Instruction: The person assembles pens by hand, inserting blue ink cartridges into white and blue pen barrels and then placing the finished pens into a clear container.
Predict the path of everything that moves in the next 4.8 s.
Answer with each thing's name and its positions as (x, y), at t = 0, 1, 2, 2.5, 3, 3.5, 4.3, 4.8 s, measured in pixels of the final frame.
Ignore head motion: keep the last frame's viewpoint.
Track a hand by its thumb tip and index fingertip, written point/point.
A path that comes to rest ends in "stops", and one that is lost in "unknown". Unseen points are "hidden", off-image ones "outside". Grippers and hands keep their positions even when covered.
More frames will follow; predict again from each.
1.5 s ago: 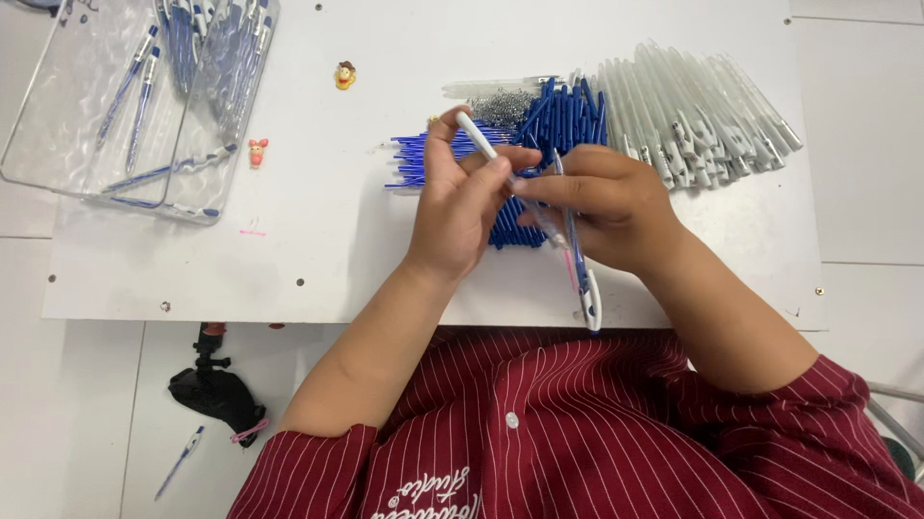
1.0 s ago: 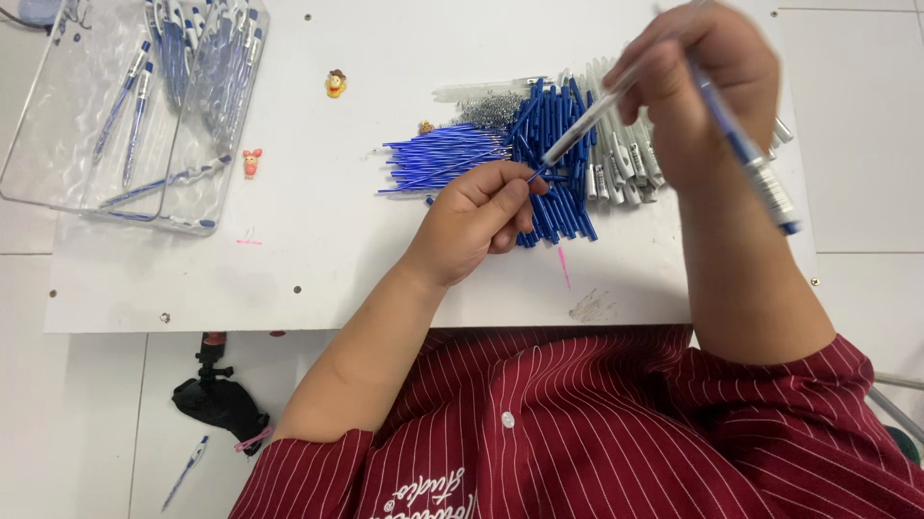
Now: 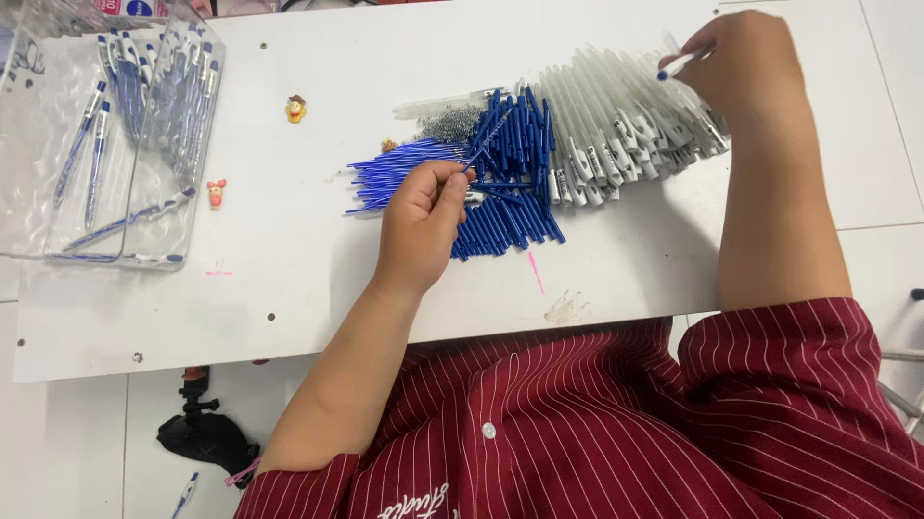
blue and white pen: (687, 61) (707, 71) (457, 160) (653, 123) (706, 158) (569, 208) (590, 185) (593, 190)
clear pen barrel with white clip: (674, 48) hidden (698, 81) stops
clear pen barrel with white clip: (130, 221) (130, 221) (130, 221) (149, 215) (290, 190) (469, 158) (466, 228) (443, 219)
left hand: (458, 178)/(471, 172) (460, 182)/(472, 179) (343, 164)/(337, 147) (134, 234)/(138, 216) (183, 119)/(186, 101) (471, 182)/(477, 141) (471, 230)/(491, 160) (451, 222)/(469, 134)
right hand: (693, 68)/(678, 58) (637, 59)/(638, 62) (457, 125)/(467, 112) (603, 87)/(625, 83) (614, 110)/(570, 113) (477, 182)/(485, 159) (505, 148)/(493, 149) (514, 166)/(483, 139)

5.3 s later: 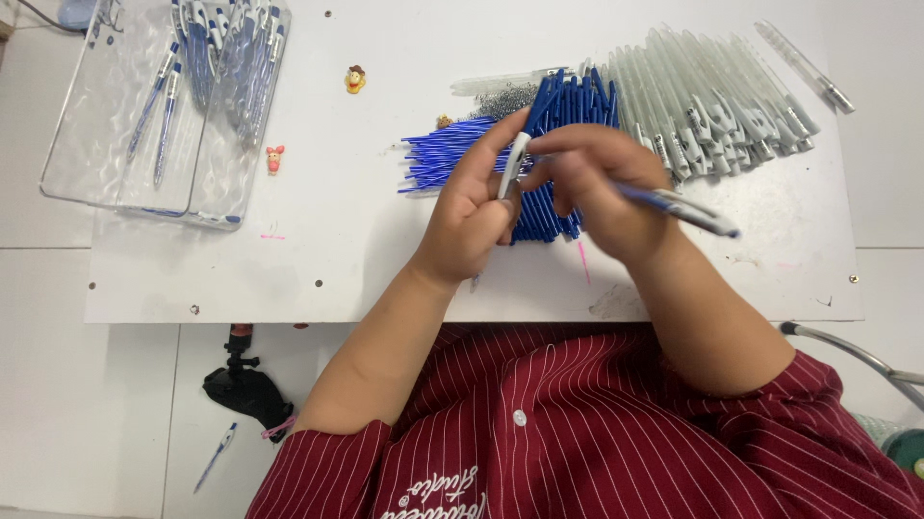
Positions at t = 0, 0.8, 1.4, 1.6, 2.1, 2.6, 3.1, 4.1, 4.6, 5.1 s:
blue and white pen: (650, 199) (579, 220) (567, 222) (582, 229) (858, 106) (608, 168) (530, 134) (754, 47) (892, 14) (784, 79)
clear pen barrel with white clip: (806, 66) (806, 66) (806, 66) (806, 66) (806, 66) (806, 66) (806, 66) (806, 66) (806, 66) (767, 71)
clear pen barrel with white clip: (500, 202) (460, 174) (473, 159) (502, 164) (700, 82) hidden hidden hidden hidden hidden
blue ink cartridge: hidden hidden hidden hidden (552, 171) (467, 145) (455, 153) hidden hidden hidden
left hand: (502, 217)/(520, 118) (459, 166)/(446, 93) (470, 139)/(438, 98) (493, 141)/(477, 123) (526, 185)/(545, 185) (461, 157)/(474, 145) (451, 158)/(458, 151) (365, 124)/(368, 114) (191, 101)/(193, 86) (48, 92)/(38, 75)
right hand: (570, 148)/(537, 137) (534, 200)/(540, 170) (513, 204)/(510, 156) (520, 192)/(519, 168) (810, 20)/(733, 43) (547, 129)/(558, 133) (552, 105)/(534, 117) (705, 34)/(727, 42) outside/(843, 28) (787, 81)/(784, 66)

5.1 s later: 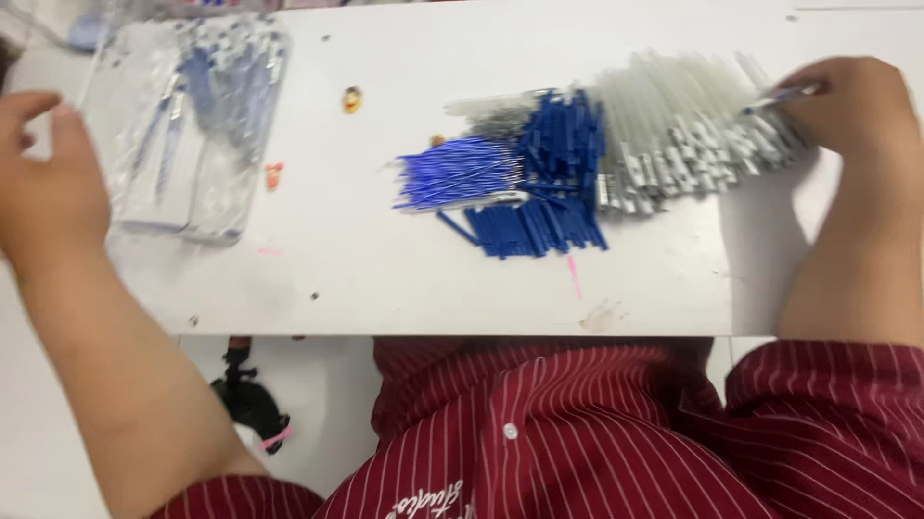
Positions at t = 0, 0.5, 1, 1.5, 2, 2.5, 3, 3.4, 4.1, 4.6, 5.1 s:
blue and white pen: (783, 97) (867, 62) (792, 113) (662, 202) (618, 201) (632, 206) (624, 211) (630, 213) (688, 157) (642, 201) (643, 202)
clear pen barrel with white clip: (167, 144) (167, 144) (123, 48) (572, 146) (537, 189) (531, 173) (522, 178) (528, 167) (537, 226) (515, 208) (521, 207)
dark blue pen plunger: hidden hidden hidden (616, 75) (510, 147) (481, 120) (546, 100) (538, 94) (592, 156) stops
left hand: (66, 107)/(57, 91) (187, 162)/(151, 161) (126, 115)/(136, 92) (540, 173)/(568, 173) (535, 186)/(555, 186) (525, 165)/(549, 165) (514, 167)/(552, 143) (541, 187)/(545, 130) (551, 230)/(574, 160) (532, 211)/(540, 121) (531, 213)/(537, 118)
right hand: (785, 98)/(783, 83) (835, 39)/(836, 51) outside (595, 135)/(572, 129) (548, 165)/(543, 142) (581, 148)/(571, 115) (553, 187)/(554, 158) (561, 173)/(554, 155) (603, 128)/(601, 141) (557, 181)/(552, 153) (559, 168)/(549, 150)

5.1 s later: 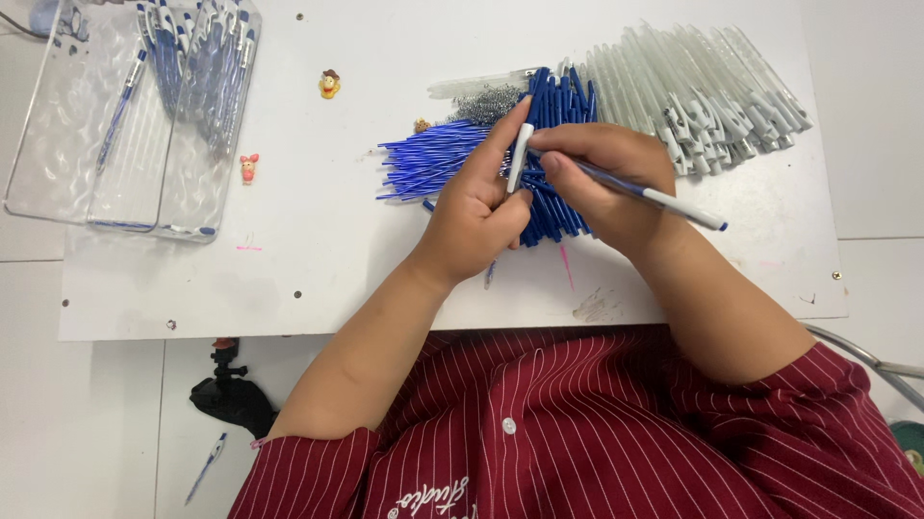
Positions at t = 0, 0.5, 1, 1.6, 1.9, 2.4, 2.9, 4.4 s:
blue and white pen: (635, 189) (682, 150) (582, 118) (578, 164) (525, 236) (749, 107) outside (732, 59)
clear pen barrel with white clip: (508, 199) (527, 212) (488, 186) (468, 180) (471, 192) (645, 84) (811, 60) hidden
blue ink cartridge: hidden hidden hidden hidden hidden (549, 175) (549, 151) (509, 126)
left hand: (519, 204)/(522, 103) (539, 217)/(563, 134) (501, 176)/(498, 101) (478, 145)/(471, 97) (447, 120)/(461, 114) (534, 180)/(555, 186) (521, 168)/(541, 170) (488, 151)/(506, 149)
right hand: (547, 155)/(535, 137) (600, 105)/(594, 103) (576, 92)/(585, 70) (525, 154)/(522, 114) (483, 213)/(469, 208) (706, 33)/(674, 43) outside/(875, 7) (694, 31)/(702, 40)

